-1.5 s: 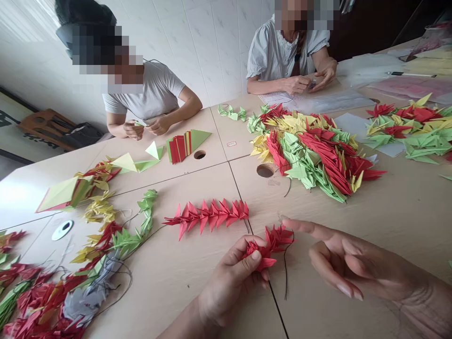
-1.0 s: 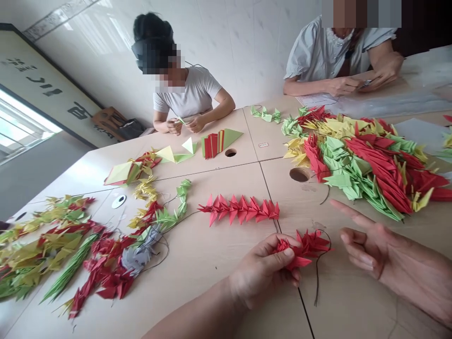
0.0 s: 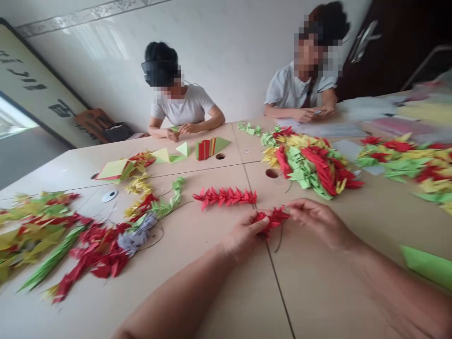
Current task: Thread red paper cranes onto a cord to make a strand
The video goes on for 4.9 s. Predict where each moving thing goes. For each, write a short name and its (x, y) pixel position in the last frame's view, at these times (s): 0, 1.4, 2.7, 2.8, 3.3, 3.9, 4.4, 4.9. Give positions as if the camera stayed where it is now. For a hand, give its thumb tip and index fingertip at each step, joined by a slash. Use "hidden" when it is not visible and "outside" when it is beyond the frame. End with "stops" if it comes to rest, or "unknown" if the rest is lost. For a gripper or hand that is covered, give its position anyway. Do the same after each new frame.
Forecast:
left hand: (273, 219)/(271, 217) (283, 233)/(279, 224) (277, 220)/(273, 218) (278, 221)/(272, 218) (276, 221)/(272, 220) (268, 220)/(266, 216) (275, 223)/(272, 217) (273, 219)/(271, 218)
right hand: (291, 211)/(286, 209) (280, 226)/(279, 232) (287, 221)/(285, 225) (286, 223)/(285, 227) (285, 224)/(285, 229) (289, 216)/(291, 220) (280, 231)/(275, 217) (287, 225)/(286, 231)

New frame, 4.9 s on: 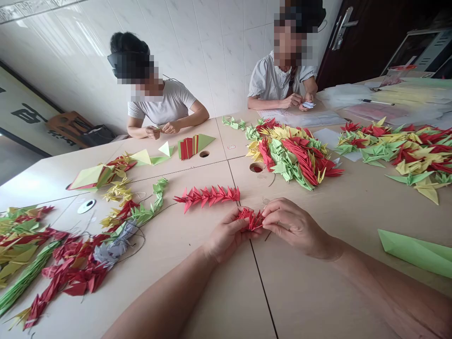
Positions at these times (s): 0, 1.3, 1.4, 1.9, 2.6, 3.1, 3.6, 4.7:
left hand: (253, 218)/(252, 216) (254, 218)/(250, 207) (254, 221)/(251, 208) (263, 231)/(258, 212) (253, 219)/(252, 205) (248, 213)/(244, 203) (255, 217)/(251, 207) (255, 217)/(253, 210)
right hand: (266, 223)/(264, 229) (267, 220)/(264, 224) (267, 219)/(265, 224) (265, 223)/(264, 229) (265, 224)/(253, 211) (267, 216)/(264, 219) (267, 217)/(268, 226) (265, 222)/(266, 230)

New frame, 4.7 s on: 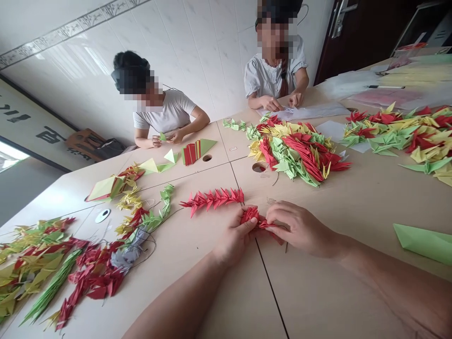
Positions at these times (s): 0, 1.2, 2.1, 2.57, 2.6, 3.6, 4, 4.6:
left hand: (258, 217)/(256, 211) (261, 221)/(258, 212) (269, 237)/(264, 215) (258, 219)/(258, 211) (258, 219)/(257, 210) (254, 214)/(253, 207) (254, 215)/(253, 207) (262, 229)/(263, 216)
right hand: (268, 222)/(271, 230) (274, 226)/(263, 231) (267, 223)/(265, 223) (265, 224)/(260, 207) (265, 225)/(258, 207) (272, 216)/(263, 214) (271, 217)/(266, 216) (266, 220)/(263, 213)

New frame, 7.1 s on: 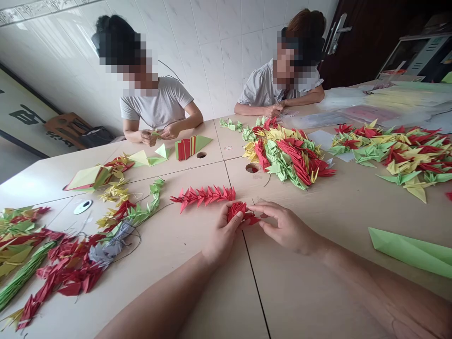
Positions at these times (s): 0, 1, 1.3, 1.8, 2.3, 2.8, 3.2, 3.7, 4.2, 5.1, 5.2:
short bunch of red paper cranes on a cord: (242, 214) (240, 213) (243, 212) (245, 217) (246, 219) stops
left hand: (242, 210)/(241, 206) (237, 208)/(236, 203) (241, 210)/(241, 206) (249, 216)/(246, 209) (253, 225)/(250, 210) (254, 220)/(253, 216) (257, 225)/(252, 208) (245, 219)/(250, 208) (245, 216)/(249, 208) (248, 219)/(250, 213) (248, 219)/(250, 214)
right hand: (262, 221)/(244, 209) (252, 220)/(251, 208) (255, 216)/(257, 224) (254, 220)/(254, 224) (255, 220)/(258, 224) (255, 220)/(255, 215) (253, 220)/(255, 227) (255, 217)/(256, 219) (256, 217)/(257, 218) (255, 220)/(250, 215) (255, 221)/(254, 221)

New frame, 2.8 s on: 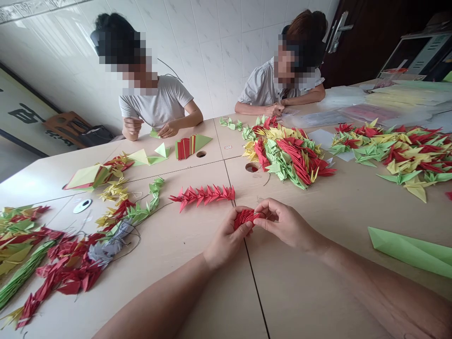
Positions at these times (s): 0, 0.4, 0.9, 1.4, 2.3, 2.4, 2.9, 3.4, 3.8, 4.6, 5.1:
left hand: (253, 220)/(253, 215) (256, 225)/(252, 207) (244, 218)/(249, 207) (244, 215)/(248, 207) (247, 218)/(250, 212) (247, 218)/(249, 213) (246, 216)/(248, 214) (249, 219)/(249, 216) (249, 230)/(247, 211) (250, 243)/(249, 206) (255, 234)/(247, 200)
right hand: (254, 220)/(254, 214) (253, 220)/(255, 226) (255, 216)/(255, 218) (255, 217)/(256, 217) (254, 219)/(249, 214) (254, 220)/(253, 220) (256, 215)/(256, 217) (254, 217)/(246, 211) (256, 213)/(254, 214) (253, 227)/(251, 229) (250, 229)/(248, 219)

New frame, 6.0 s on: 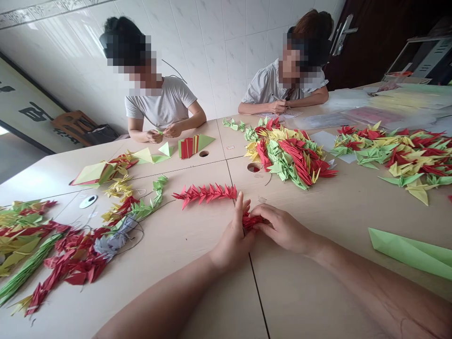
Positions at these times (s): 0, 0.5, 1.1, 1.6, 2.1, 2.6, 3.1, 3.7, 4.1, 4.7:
left hand: (253, 233)/(240, 193) (254, 235)/(250, 198) (252, 234)/(251, 200) (252, 234)/(251, 200) (253, 233)/(261, 215) (251, 231)/(259, 217) (253, 232)/(255, 219) (253, 232)/(258, 229) stops
right hand: (257, 223)/(250, 223) (257, 227)/(246, 218) (256, 229)/(244, 215) (264, 217)/(255, 215) (267, 206)/(259, 204) (263, 215)/(252, 217) (264, 212)/(257, 216) (259, 215)/(261, 218) (268, 210)/(259, 212) (261, 218)/(259, 217)

